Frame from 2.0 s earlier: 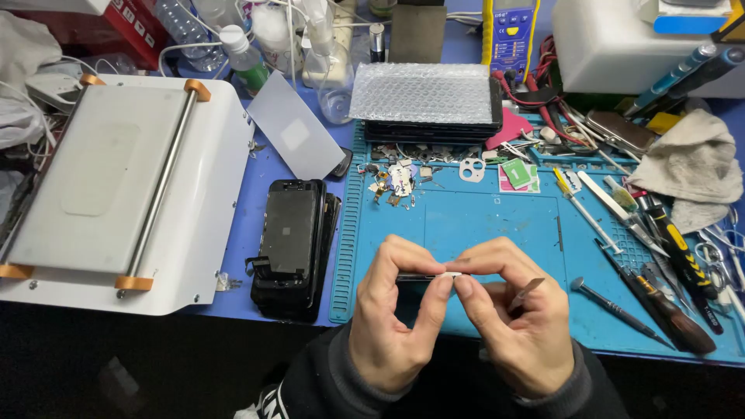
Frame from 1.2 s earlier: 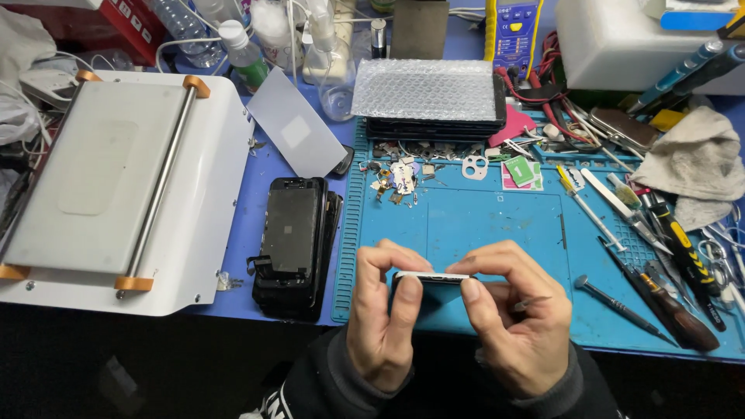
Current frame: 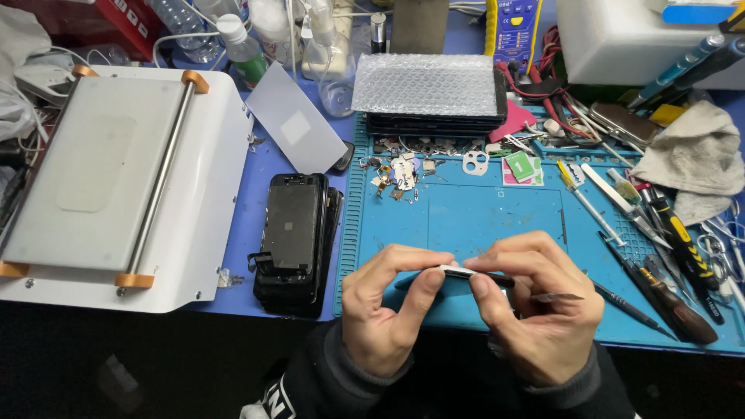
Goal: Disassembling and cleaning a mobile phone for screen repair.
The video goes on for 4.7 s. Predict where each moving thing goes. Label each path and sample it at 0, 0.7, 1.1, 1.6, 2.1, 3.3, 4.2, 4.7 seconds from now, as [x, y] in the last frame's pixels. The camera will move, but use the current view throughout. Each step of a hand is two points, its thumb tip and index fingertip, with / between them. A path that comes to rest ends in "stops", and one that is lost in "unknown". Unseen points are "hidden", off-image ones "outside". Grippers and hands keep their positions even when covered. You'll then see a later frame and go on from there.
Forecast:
black smartphone with silver frame: [456, 278] [456, 280] [454, 277] [469, 271] [475, 270] [469, 273] [464, 278] [434, 278]
thin metal pry tool: [549, 298] [548, 303] [543, 298] [570, 279] [564, 271] [566, 258] [585, 288] [534, 312]
left hand: [439, 268]/[440, 258] [455, 281]/[446, 276] [454, 278]/[445, 273] [457, 280]/[464, 259] [455, 281]/[467, 260] [428, 288]/[441, 272] [451, 282]/[453, 256] [427, 308]/[429, 227]
right hand: [477, 275]/[482, 262] [468, 285]/[477, 268] [466, 283]/[477, 267] [496, 269]/[500, 264] [500, 269]/[505, 258] [502, 254]/[503, 235] [489, 286]/[498, 265] [446, 319]/[457, 295]

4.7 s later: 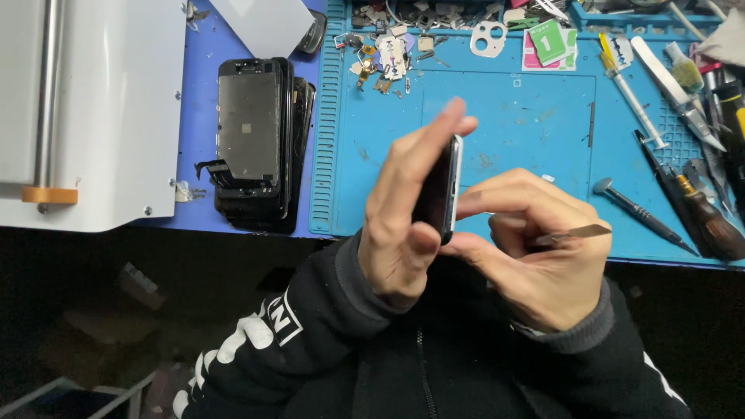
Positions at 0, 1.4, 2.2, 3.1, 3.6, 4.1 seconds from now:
black smartphone with silver frame: [440, 190] [434, 246] [433, 242] [422, 173] [415, 166] [403, 178]
thin metal pry tool: [567, 236] [577, 262] [588, 280] [689, 180] [661, 176] [684, 197]
left hand: [427, 245]/[441, 117] [451, 267]/[421, 237] [425, 272]/[430, 262] [437, 171]/[404, 158] [389, 185]/[389, 143] [373, 194]/[370, 160]
right hand: [449, 236]/[468, 208] [472, 253]/[506, 241] [487, 271]/[512, 255] [714, 214]/[708, 190] [657, 211]/[666, 185] outside

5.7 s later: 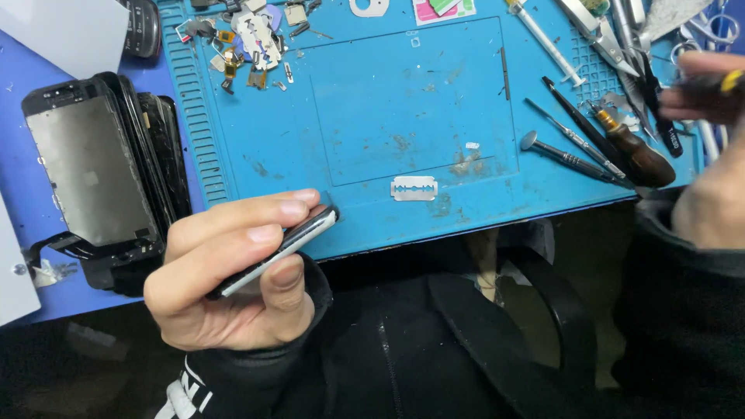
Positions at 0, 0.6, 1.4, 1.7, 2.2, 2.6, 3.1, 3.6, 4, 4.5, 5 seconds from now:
black smartphone with silver frame: [277, 250] [282, 252] [292, 209] [310, 204] [310, 207] [302, 213] [304, 215] [303, 213] [299, 225] [305, 229] [306, 231]
black and yellow screwdriver: [716, 84] [613, 121] [589, 153] [503, 187] [496, 185] [461, 229] [438, 233] [452, 220] [502, 243] [525, 231] [513, 243]
left hand: [298, 261]/[246, 238] [303, 258]/[256, 237] [331, 223]/[344, 201] [387, 238]/[353, 200] [364, 216]/[346, 200] [364, 224]/[338, 208] [355, 223]/[336, 208] [359, 222]/[336, 206] [352, 226]/[336, 219] [363, 231]/[349, 222] [365, 230]/[351, 226]
right hand: [730, 107]/[685, 96] [554, 128]/[592, 107] [572, 148]/[595, 128] [503, 182]/[522, 166] [508, 177]/[526, 165] [469, 209]/[465, 180] [439, 212]/[449, 181] [449, 202]/[455, 181] [439, 206]/[581, 122] [437, 199]/[639, 151] [412, 184]/[689, 171]

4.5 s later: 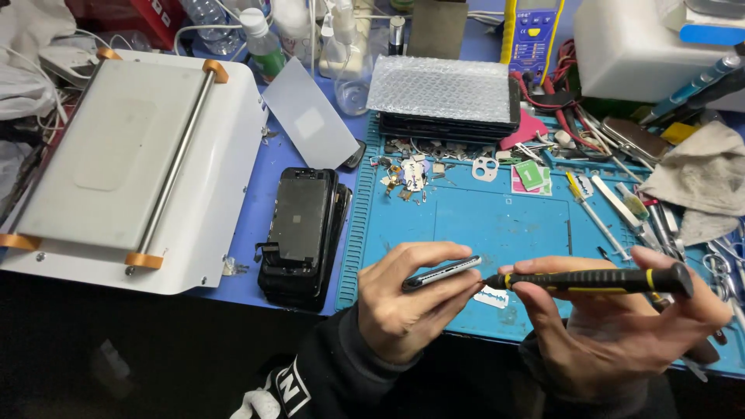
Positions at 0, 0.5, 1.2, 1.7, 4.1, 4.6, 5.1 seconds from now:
black smartphone with silver frame: [442, 274] [441, 275] [434, 261] [450, 291] [454, 283] stops
black and yellow screwdriver: [585, 280] [581, 277] [600, 264] [597, 301] hidden hidden [587, 285]
left hand: [475, 287]/[476, 271] [475, 287]/[476, 274] [472, 278]/[444, 247] [481, 293]/[438, 267] [450, 292]/[458, 285] stops
right hand: [527, 278]/[648, 260] [513, 263]/[668, 266] [601, 259]/[597, 280] [613, 307]/[599, 315] unknown

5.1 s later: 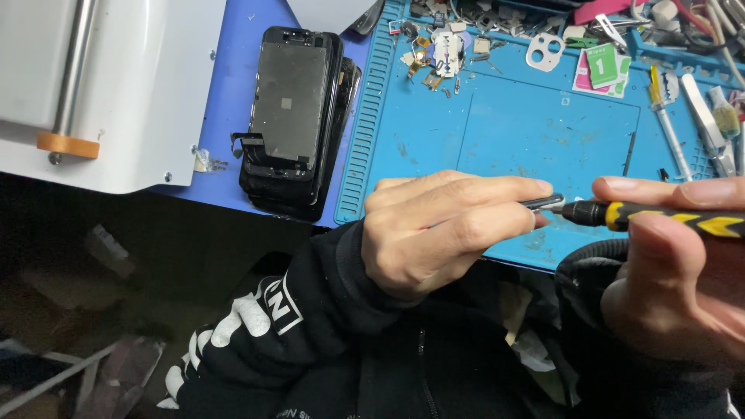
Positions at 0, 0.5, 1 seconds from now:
black smartphone with silver frame: [521, 205] [528, 202] [527, 180]
black and yellow screwdriver: [663, 219] [687, 226] outside
left hand: [509, 214]/[530, 210] [539, 207]/[546, 207] [551, 190]/[542, 181]
right hand: [711, 216]/[734, 207] outside outside

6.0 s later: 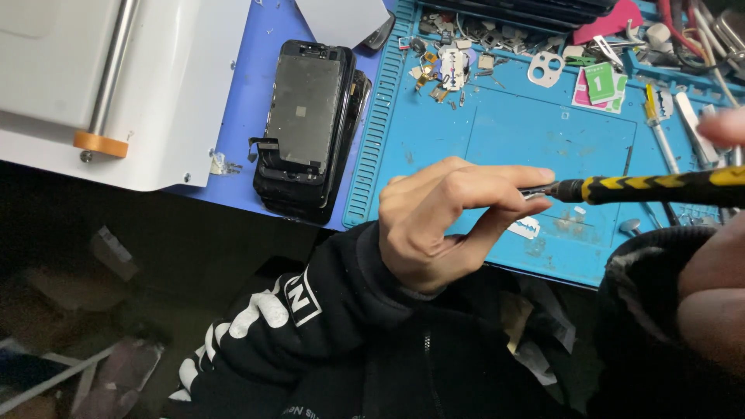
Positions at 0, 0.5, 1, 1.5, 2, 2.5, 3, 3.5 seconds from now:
black smartphone with silver frame: [521, 193] [521, 191] [538, 198] [533, 199] [530, 197] [547, 215] [522, 241] [566, 208]
black and yellow screwdriver: hidden hidden [727, 249] [651, 302] [623, 262] [672, 311] [687, 356] hidden
left hand: [538, 206]/[514, 198] [536, 206]/[511, 193] [537, 206]/[529, 196] [534, 208]/[524, 194] [533, 206]/[520, 192] [530, 227]/[540, 216] [545, 248]/[551, 251] [558, 232]/[564, 197]

